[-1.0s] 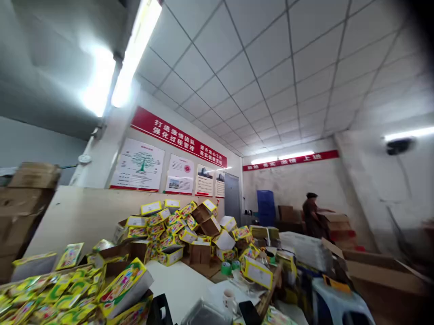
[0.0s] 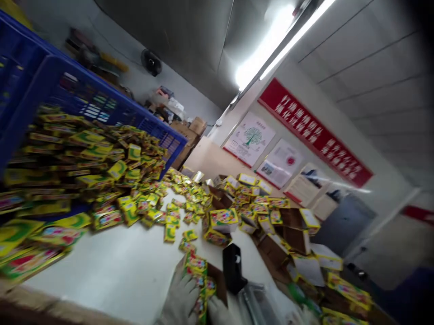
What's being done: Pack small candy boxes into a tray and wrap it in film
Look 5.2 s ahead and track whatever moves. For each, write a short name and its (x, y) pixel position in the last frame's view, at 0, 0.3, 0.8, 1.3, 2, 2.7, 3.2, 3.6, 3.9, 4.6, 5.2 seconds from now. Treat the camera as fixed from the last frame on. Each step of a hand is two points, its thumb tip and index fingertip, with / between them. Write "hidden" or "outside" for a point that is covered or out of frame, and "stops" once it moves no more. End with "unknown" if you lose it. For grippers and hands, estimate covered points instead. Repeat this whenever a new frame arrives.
cardboard candy tray: (203, 284) (201, 294) (203, 303) stops
small yellow candy box: hidden hidden hidden hidden (163, 276) (169, 281) (173, 285) (170, 274) (223, 250) hidden hidden
small yellow candy box: hidden hidden hidden (189, 205) (169, 226) (228, 276) (211, 287) hidden hidden hidden hidden
left hand: (196, 297)/(202, 291) (198, 299)/(202, 292) (159, 253)/(166, 245) (151, 224)/(152, 206) (159, 237)/(160, 225) (213, 272)/(216, 261) (172, 288)/(173, 279) (166, 280)/(166, 264) (217, 248)/(217, 252) (208, 297)/(207, 275) (167, 271)/(170, 258)

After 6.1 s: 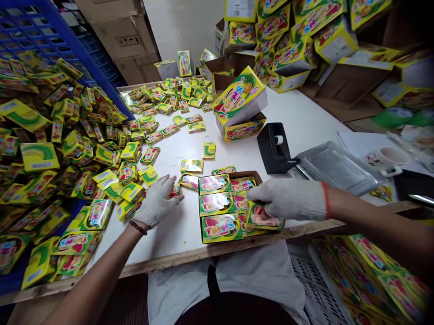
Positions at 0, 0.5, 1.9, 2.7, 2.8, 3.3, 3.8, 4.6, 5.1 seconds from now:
small yellow candy box: (190, 181) (190, 181) (191, 180) (231, 150) (244, 168) (247, 175) (239, 166) (246, 181) (239, 184)
small yellow candy box: (173, 190) (167, 183) (244, 199) hidden hidden hidden hidden hidden hidden
small yellow candy box: (264, 217) hidden (255, 221) stops
left hand: (182, 196)/(178, 180) (163, 181)/(175, 180) (184, 188)/(187, 180) (232, 167)/(229, 175) (232, 179)/(226, 194) (243, 179)/(245, 172) (238, 160)/(237, 156) (242, 177)/(242, 176) (235, 184)/(233, 188)

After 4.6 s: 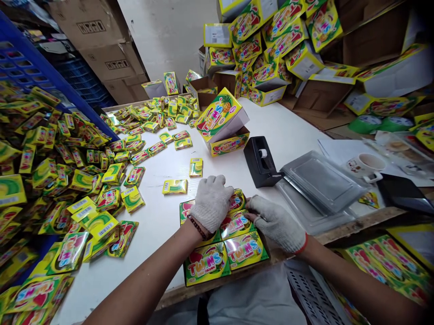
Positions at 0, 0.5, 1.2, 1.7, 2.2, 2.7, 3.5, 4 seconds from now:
small yellow candy box: (196, 167) (196, 167) (196, 167) (196, 167) (196, 167) (196, 165) (197, 163) (222, 193)
small yellow candy box: (175, 187) (175, 187) (165, 184) (243, 235) (234, 249) (242, 251) stops
small yellow candy box: (211, 190) (211, 190) (211, 190) (211, 190) (217, 188) (191, 180) (226, 224) (234, 222)
left hand: (228, 197)/(229, 196) (221, 207)/(220, 210) (168, 189)/(166, 182) (189, 200)/(193, 195) (216, 192)/(212, 187) (205, 189)/(203, 179) (204, 169)/(197, 161) (206, 181)/(207, 180)
right hand: (248, 213)/(243, 210) (237, 210)/(232, 204) (234, 210)/(224, 203) (243, 231)/(229, 224) (233, 241)/(235, 243) (236, 229)/(230, 228) (230, 221)/(221, 215) (225, 185)/(219, 184)

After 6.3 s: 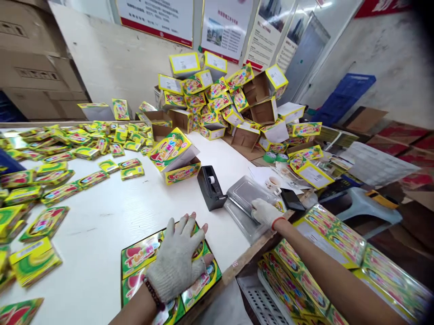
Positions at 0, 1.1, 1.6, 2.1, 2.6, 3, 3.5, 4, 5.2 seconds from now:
cardboard candy tray: (170, 275) (173, 278) (176, 280) (173, 277) (175, 276) (176, 277) (177, 273) (174, 267) (170, 233)
clear plastic cover: (250, 197) (175, 274) (175, 276) (173, 273) (174, 273) (175, 273) (177, 270) (175, 264) (170, 229)
left hand: (208, 254)/(208, 228) (127, 248)/(134, 255) (204, 250)/(203, 228) (216, 266)/(204, 229) (216, 266)/(204, 228) (216, 267)/(204, 228) (203, 244)/(203, 229) (192, 320)/(204, 289) (171, 274)/(175, 280)
right hand: (252, 208)/(254, 203) (187, 220)/(189, 225) (211, 262)/(204, 238) (229, 189)/(226, 193) (226, 199)/(227, 203) (225, 213)/(229, 220) (208, 245)/(214, 242) (213, 235)/(217, 238) (221, 218)/(225, 224)

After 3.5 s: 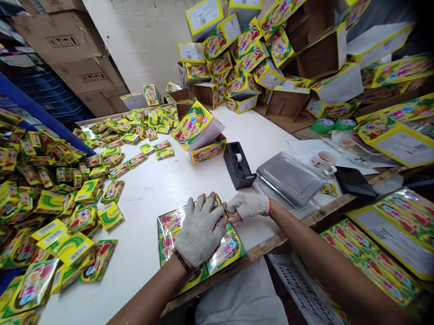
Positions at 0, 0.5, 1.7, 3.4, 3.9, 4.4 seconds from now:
cardboard candy tray: (200, 242) (198, 237) (194, 207) (181, 203) (184, 197) (185, 197)
clear plastic cover: (200, 239) (198, 234) (193, 204) (182, 200) (185, 193) (185, 194)
left hand: (224, 221)/(226, 207) (214, 282)/(225, 261) (196, 242)/(199, 248) unknown
right hand: (230, 222)/(238, 221) (237, 214)/(241, 217) (247, 197)/(251, 204) (212, 221)/(206, 210) (250, 174)/(249, 177) (242, 192)/(246, 201)

